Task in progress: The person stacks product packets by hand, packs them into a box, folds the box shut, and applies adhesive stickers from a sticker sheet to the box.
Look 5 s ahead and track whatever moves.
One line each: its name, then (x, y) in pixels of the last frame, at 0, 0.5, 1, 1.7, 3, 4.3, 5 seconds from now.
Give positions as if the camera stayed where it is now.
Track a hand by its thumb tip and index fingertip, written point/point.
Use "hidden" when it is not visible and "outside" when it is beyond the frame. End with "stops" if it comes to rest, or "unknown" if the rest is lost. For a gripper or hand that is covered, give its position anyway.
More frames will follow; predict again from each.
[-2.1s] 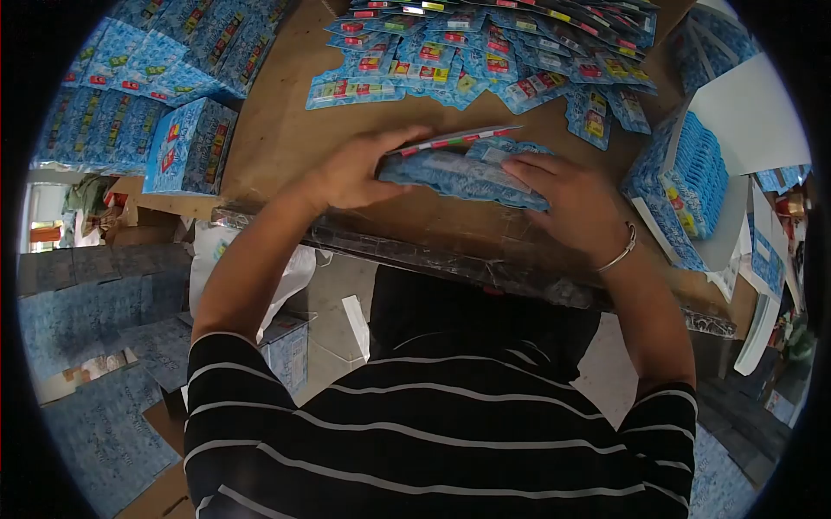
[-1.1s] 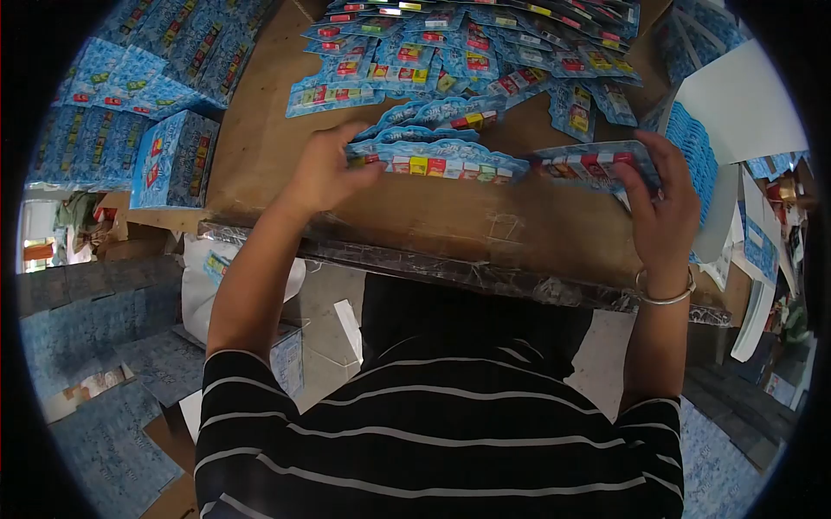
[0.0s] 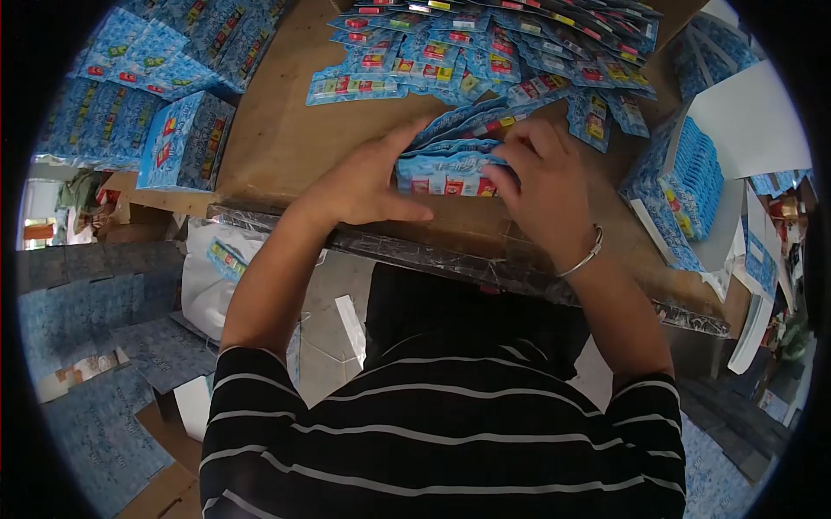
stack of blue product packets: (454, 149) (459, 141) (476, 149) (503, 155) (490, 180) (712, 216) (695, 223)
single blue product packet: (452, 176) (460, 162) (476, 171) hidden hidden hidden hidden
blue printed display box with lid: (684, 188) (684, 188) (684, 188) (684, 188) (655, 208) (685, 188) (685, 188)
left hand: (425, 197)/(430, 122) (419, 175)/(412, 97) (436, 190)/(431, 106) (476, 183)/(505, 130) (476, 183)/(513, 142) (700, 233)/(725, 196) (684, 227)/(717, 202)
right hand: (491, 172)/(500, 156) (495, 189)/(528, 93) (494, 191)/(521, 107) (603, 264)/(648, 203) (619, 270)/(630, 253) (664, 289)/(683, 269) (666, 287)/(674, 277)

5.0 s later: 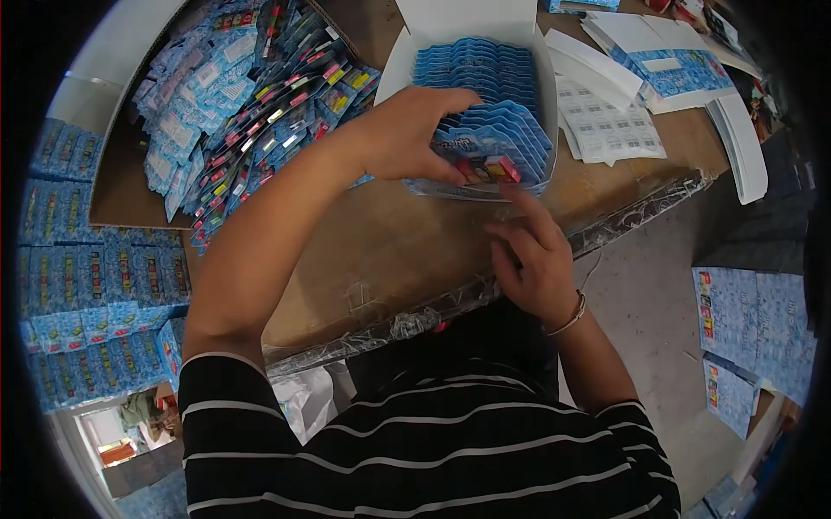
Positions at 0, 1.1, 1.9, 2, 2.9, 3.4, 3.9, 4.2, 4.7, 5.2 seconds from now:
stack of blue product packets: (488, 145) (473, 156) (471, 230) (475, 230) hidden hidden hidden hidden hidden hidden
blue printed display box with lid: (475, 114) (475, 114) (458, 175) (461, 174) (479, 156) (459, 167) stops
left hand: (456, 175)/(479, 102) (358, 80)/(376, 81) (390, 137)/(372, 99) (415, 138)/(379, 101) (419, 99)/(412, 69) (416, 224)/(432, 175) (424, 251)/(433, 216) (434, 261)/(434, 217) (425, 254)/(437, 211) (425, 269)/(433, 225)
right hand: (505, 242)/(496, 229) (580, 112)/(568, 102) (511, 132)/(518, 83) (504, 137)/(512, 87) (503, 86)/(499, 60) (519, 218)/(499, 163) (516, 244)/(506, 204) (512, 257)/(507, 208) (520, 249)/(510, 218) (520, 256)/(508, 232)

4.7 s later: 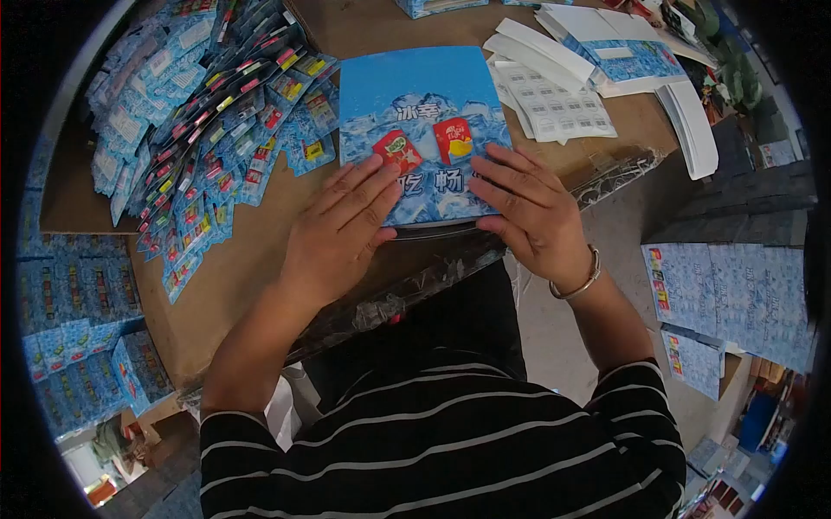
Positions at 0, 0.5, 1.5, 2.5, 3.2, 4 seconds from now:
blank white folded backing sheet: (540, 54) (540, 54) (553, 177) (412, 310) (358, 279) (371, 295)
left hand: (385, 233)/(399, 185) (385, 251)/(394, 201) (549, 252)/(538, 129) (341, 351)/(341, 351) (287, 351)/(262, 276) (304, 288)/(304, 252)
right hand: (485, 221)/(475, 188) (484, 229)/(471, 205) (622, 192)/(625, 207) (512, 297)/(484, 194) (432, 361)/(434, 370) (481, 265)/(462, 249)

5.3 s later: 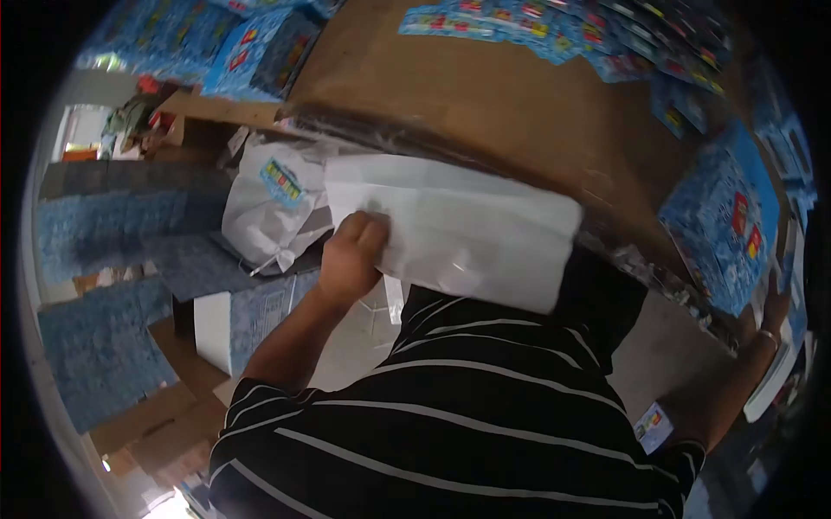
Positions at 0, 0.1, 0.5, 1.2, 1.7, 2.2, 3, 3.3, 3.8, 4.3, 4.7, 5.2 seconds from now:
blank white folded backing sheet: (452, 231) (324, 186) (338, 263) hidden hidden hidden hidden hidden hidden hidden hidden hidden
bundle of round sticker sheets: hidden hidden hidden (760, 280) hidden hidden (777, 287) (761, 274) (760, 270) (772, 273) stops
single round sticker sheet: (784, 244) (784, 244) (784, 244) (784, 244) (784, 244) (784, 244) (784, 244) (784, 244) (784, 244) (784, 244) (772, 232) hidden
left hand: (377, 250)/(380, 233) (322, 265)/(317, 251) (350, 302)/(351, 308) (430, 235)/(431, 219) (725, 289)/(759, 259) unknown
right hand: (774, 274)/(784, 269) (764, 288)/(773, 271) (739, 282)/(748, 260) (770, 292)/(768, 304) unknown

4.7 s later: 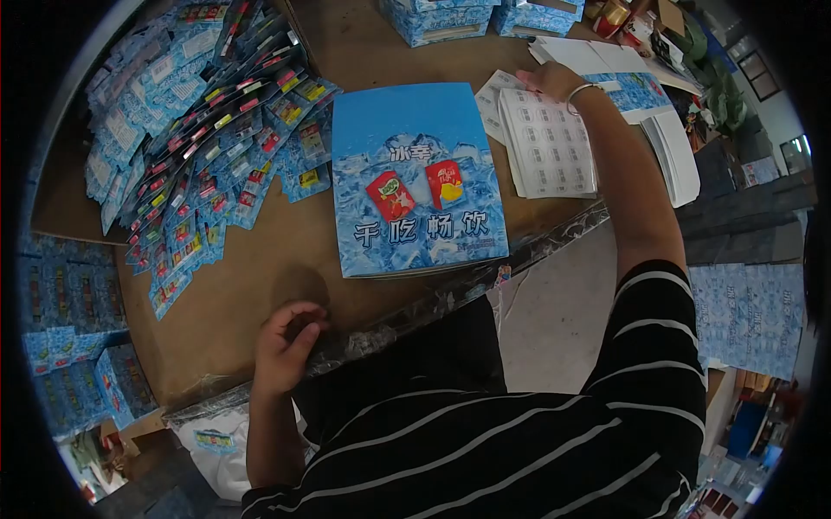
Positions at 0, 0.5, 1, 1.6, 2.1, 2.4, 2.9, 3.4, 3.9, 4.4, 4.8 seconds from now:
single round sticker sheet: (495, 104) (497, 25) (239, 421) (252, 440) (257, 413) (273, 409) (281, 403) (275, 398) (282, 404) (287, 404) (308, 408)
right hand: (521, 96)/(532, 89) (524, 4)/outside (321, 254)/(264, 208) (325, 339)/(284, 299) (310, 344)/(304, 308) (315, 361)/(308, 336) (317, 380)/(307, 359) (325, 363)/(324, 353) (330, 379)/(321, 359) (345, 363)/(343, 357) (352, 367)/(355, 360)

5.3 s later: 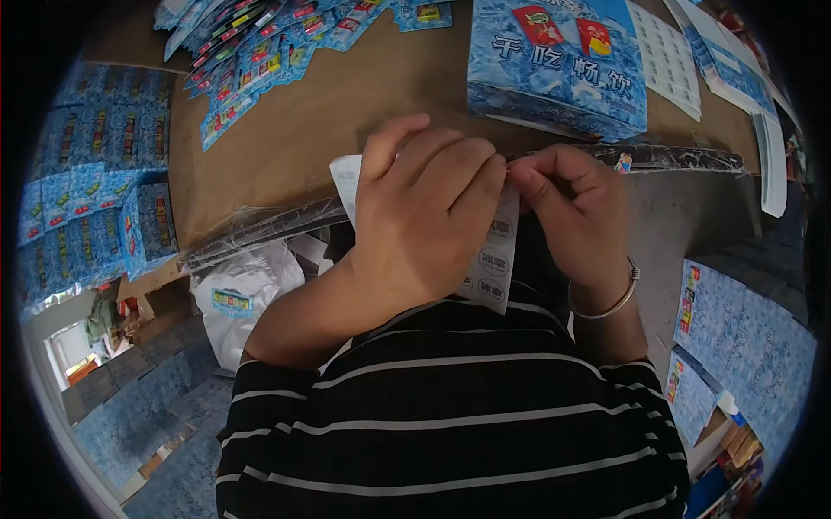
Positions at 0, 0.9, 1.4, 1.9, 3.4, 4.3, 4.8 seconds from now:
single round sticker sheet: (435, 234) (480, 227) (480, 231) (517, 217) (520, 208) stops
clear round sticker: hidden (542, 168) (538, 173) (578, 122) (584, 105) (580, 113) (558, 103)
left hand: (485, 185)/(494, 164) (530, 179)/(542, 156) (526, 182)/(537, 151) (561, 131)/(561, 112) (562, 104)/(577, 74) (543, 101)/(550, 40) (533, 94)/(549, 29)
right hand: (513, 171)/(514, 171) (555, 154)/(545, 159) (549, 151)/(541, 159) (583, 148)/(582, 130) (579, 149)/(585, 119) (570, 150)/(600, 90) (567, 141)/(608, 66)

